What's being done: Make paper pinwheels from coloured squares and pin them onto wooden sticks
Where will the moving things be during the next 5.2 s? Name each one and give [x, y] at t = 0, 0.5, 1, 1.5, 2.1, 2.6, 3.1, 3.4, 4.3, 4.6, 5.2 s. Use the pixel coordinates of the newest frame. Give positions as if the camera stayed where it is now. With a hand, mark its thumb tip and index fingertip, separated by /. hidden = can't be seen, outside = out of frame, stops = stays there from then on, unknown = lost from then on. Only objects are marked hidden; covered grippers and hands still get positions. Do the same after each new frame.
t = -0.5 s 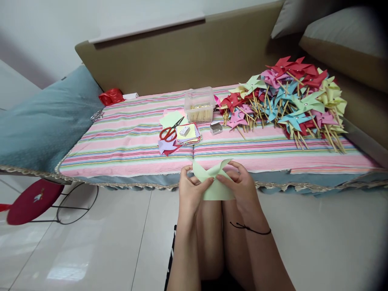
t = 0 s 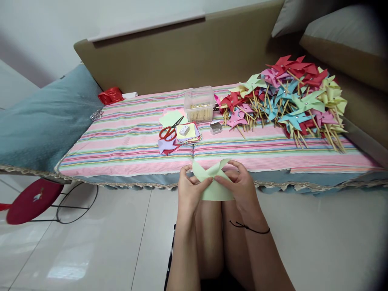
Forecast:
light green paper pinwheel: [213, 179] [214, 178] [215, 176] [212, 176] [214, 189] [215, 192] [210, 174] [214, 175] stops
left hand: [214, 177]/[196, 167] [215, 176]/[196, 167] [214, 176]/[197, 166] [212, 175]/[194, 166] [208, 183]/[195, 167] [212, 192]/[201, 173] [206, 175]/[190, 169] [211, 174]/[193, 171] [214, 174]/[194, 171] [212, 175]/[192, 171] [210, 176]/[191, 171]

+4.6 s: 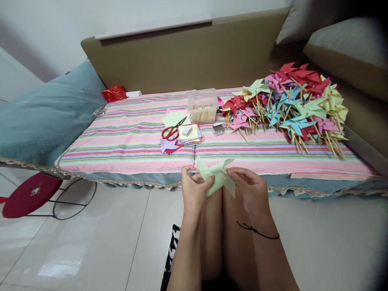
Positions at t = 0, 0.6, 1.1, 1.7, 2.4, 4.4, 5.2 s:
light green paper pinwheel: [216, 175] [216, 176] [213, 175] [212, 175] [216, 176] [215, 173] [197, 117]
left hand: [215, 176]/[195, 171] [214, 176]/[194, 171] [214, 175]/[194, 172] [214, 178]/[193, 171] [218, 178]/[195, 171] [219, 171]/[199, 162] [197, 116]/[184, 116]
right hand: [230, 172]/[230, 173] [226, 173]/[229, 169] [228, 177]/[223, 176] [221, 184]/[217, 176] [221, 178]/[239, 165] unknown

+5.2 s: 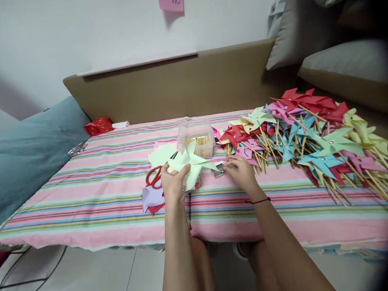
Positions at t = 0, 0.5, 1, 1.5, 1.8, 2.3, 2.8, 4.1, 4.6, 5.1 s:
light green paper pinwheel: [192, 163] [197, 169] [196, 169] [190, 170] [190, 170] [187, 168] [186, 168] [191, 167] [198, 166] [207, 167]
small thumbtack box: [219, 169] [220, 167] [218, 167] [219, 174] [216, 177] [217, 169] [214, 184] [220, 161] [222, 159] [222, 159]
left hand: [191, 164]/[174, 162] [197, 169]/[181, 168] [197, 169]/[181, 168] [189, 169]/[173, 168] [188, 169]/[173, 168] [186, 168]/[171, 168] [185, 168]/[170, 167] [192, 166]/[176, 166] [198, 166]/[181, 164] [207, 167]/[190, 164]
right hand: [226, 165]/[225, 168] [227, 170]/[224, 174] [225, 168]/[223, 174] [231, 176]/[224, 166] [225, 171]/[222, 171] [228, 176]/[223, 175] [226, 190]/[222, 193] [227, 174]/[225, 176] [227, 177]/[227, 179] [233, 163]/[238, 162]

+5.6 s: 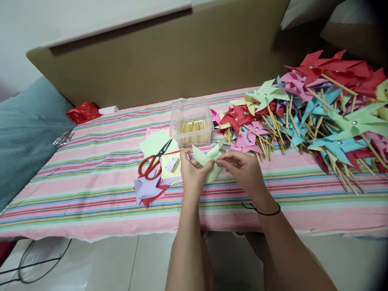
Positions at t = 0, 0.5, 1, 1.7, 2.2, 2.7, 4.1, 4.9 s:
light green paper pinwheel: [209, 160] [212, 161] [212, 161] [214, 161] [216, 161] stops
left hand: [216, 159]/[195, 153] [218, 160]/[197, 153] [218, 161]/[197, 153] [218, 163]/[200, 153] [220, 163]/[201, 152] [218, 163]/[200, 151] [221, 163]/[201, 152] [224, 165]/[204, 152]
right hand: [217, 161]/[218, 161] [219, 160]/[219, 161] [220, 160]/[220, 162] [219, 162]/[221, 163] [221, 162]/[235, 149] [221, 163]/[236, 142] [222, 162]/[238, 138] [222, 161]/[233, 144]

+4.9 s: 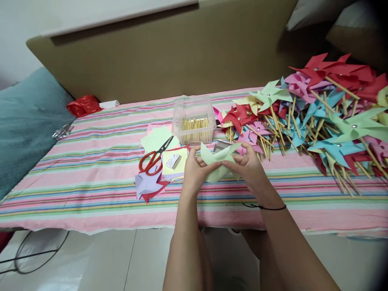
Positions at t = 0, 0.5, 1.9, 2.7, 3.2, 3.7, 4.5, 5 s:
light green paper pinwheel: [219, 160] [190, 153] [163, 157] [156, 152] [191, 150] [184, 157] [189, 158] [197, 156]
wooden stick: hidden hidden hidden [193, 111] [214, 152] [204, 155] [242, 145] [254, 144]
left hand: [225, 162]/[206, 150] [193, 151]/[179, 151] [162, 154]/[154, 156] [158, 151]/[152, 147] [193, 148]/[185, 140] [181, 146]/[175, 140] [186, 148]/[178, 140] [192, 149]/[183, 139]
right hand: [223, 159]/[234, 143] [219, 152]/[225, 142] [190, 124]/[191, 124] [187, 111]/[187, 117] [213, 159]/[212, 159] [212, 162]/[206, 165] [240, 147]/[234, 152] [239, 149]/[234, 146]

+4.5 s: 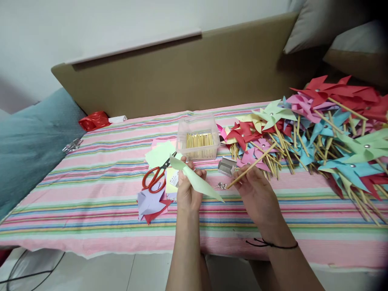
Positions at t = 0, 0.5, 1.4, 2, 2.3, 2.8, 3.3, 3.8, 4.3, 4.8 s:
light green paper pinwheel: [195, 179] [203, 177] [213, 181] [212, 179] [213, 181] [217, 184] stops
wooden stick: [250, 167] [264, 168] [224, 177] [222, 177] [224, 178] [226, 175] [227, 177] stops
left hand: [193, 171]/[184, 160] [198, 171]/[189, 159] [211, 173]/[194, 153] [209, 173]/[190, 153] [209, 174]/[190, 153] [212, 176]/[194, 154] [212, 175]/[192, 152] [211, 175]/[189, 151] [211, 176]/[188, 152] [209, 174]/[184, 151]
right hand: [248, 169]/[242, 174] [248, 172]/[242, 169] [227, 182]/[221, 179] [226, 182]/[219, 177] [228, 181]/[221, 176] [232, 182]/[223, 174] [231, 182]/[221, 176] [230, 182]/[222, 175] [231, 183]/[225, 175] [230, 185]/[222, 176]

